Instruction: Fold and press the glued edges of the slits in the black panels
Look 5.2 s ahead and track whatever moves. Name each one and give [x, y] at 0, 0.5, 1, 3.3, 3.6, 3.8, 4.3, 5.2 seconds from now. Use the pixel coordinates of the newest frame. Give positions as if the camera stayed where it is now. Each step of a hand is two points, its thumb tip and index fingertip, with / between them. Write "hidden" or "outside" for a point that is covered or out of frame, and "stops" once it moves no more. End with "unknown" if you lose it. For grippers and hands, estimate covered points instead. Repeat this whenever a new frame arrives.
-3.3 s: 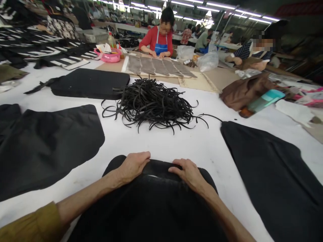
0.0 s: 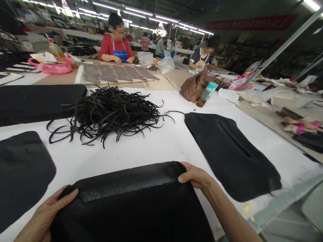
black panel with glued slit: [131, 208] [138, 197] [141, 193] hidden outside outside outside outside
left hand: [82, 194]/[81, 181] [88, 191]/[83, 183] [88, 190]/[80, 182] [75, 204]/[88, 188] [62, 192]/[66, 177] [55, 222]/[78, 205] [56, 238]/[92, 199] [51, 230]/[87, 197]

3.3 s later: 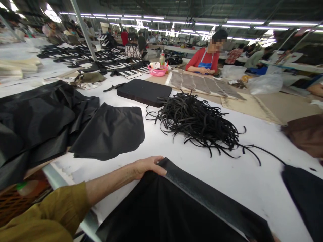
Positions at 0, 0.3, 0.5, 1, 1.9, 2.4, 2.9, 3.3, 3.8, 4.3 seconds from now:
black panel with glued slit: [174, 212] [172, 215] [174, 218] [173, 226] [174, 223] [172, 221] [178, 205] [183, 192] [176, 230] [176, 230]
thin black strip: hidden hidden hidden hidden hidden hidden hidden [213, 150] [216, 174] [212, 188]
left hand: [166, 173]/[168, 167] [154, 157]/[156, 148] [147, 172]/[156, 172] [140, 181]/[160, 176] [139, 173]/[157, 171] [138, 173]/[156, 170] [138, 157]/[145, 152] [175, 166]/[178, 170] [206, 171]/[212, 174] [183, 169]/[178, 172]

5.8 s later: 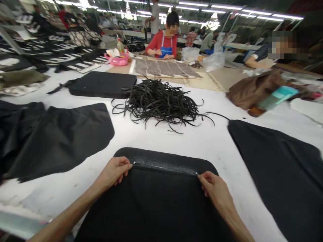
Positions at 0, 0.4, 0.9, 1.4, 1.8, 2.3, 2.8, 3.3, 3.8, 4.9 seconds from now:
left hand: [133, 164]/[128, 169] [131, 165]/[129, 169] [131, 165]/[129, 169] [129, 166]/[130, 166] [132, 176]/[143, 169] [127, 188]/[148, 170] [138, 181]/[144, 171] [115, 167]/[123, 162] [158, 176]/[162, 171] [156, 180]/[163, 173]

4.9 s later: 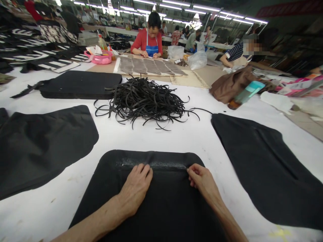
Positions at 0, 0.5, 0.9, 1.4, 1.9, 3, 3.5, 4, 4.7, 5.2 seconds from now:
black panel with glued slit: [151, 202] [151, 202] [152, 198] [152, 201] [152, 194] stops
thin black strip: hidden hidden hidden hidden hidden hidden hidden [160, 125] [158, 153] [158, 161]
left hand: [146, 179]/[153, 172] [138, 171]/[144, 168] [138, 172]/[144, 167] [127, 162]/[127, 154] [162, 195]/[167, 177] [114, 186]/[122, 174] [115, 155]/[118, 152] [149, 144]/[157, 137] [130, 152]/[129, 158] [121, 159]/[123, 161]
right hand: [188, 169]/[189, 176] [188, 170]/[189, 174] [190, 169]/[194, 173] [194, 171]/[194, 172] [177, 181]/[168, 171] [189, 179]/[185, 176] [177, 138]/[173, 139] [164, 137]/[162, 139] [187, 154]/[184, 157] [188, 162]/[188, 165]

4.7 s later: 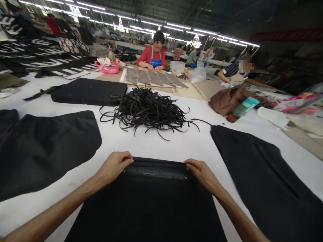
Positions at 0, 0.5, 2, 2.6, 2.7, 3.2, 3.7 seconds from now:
thin black strip: [159, 161] [158, 170] [156, 170] [158, 170] [158, 169] [158, 171] [154, 169]
left hand: [132, 159]/[130, 164] [123, 165]/[124, 167] [123, 166]/[122, 168] [123, 169]/[130, 169] [122, 172]/[130, 172] [123, 179]/[141, 167] [125, 179]/[141, 167]
right hand: [187, 163]/[184, 166] [187, 171]/[187, 175] [186, 171]/[187, 176] [187, 172]/[189, 176] [188, 172]/[188, 177] [187, 172]/[189, 178] [175, 178]/[166, 171]

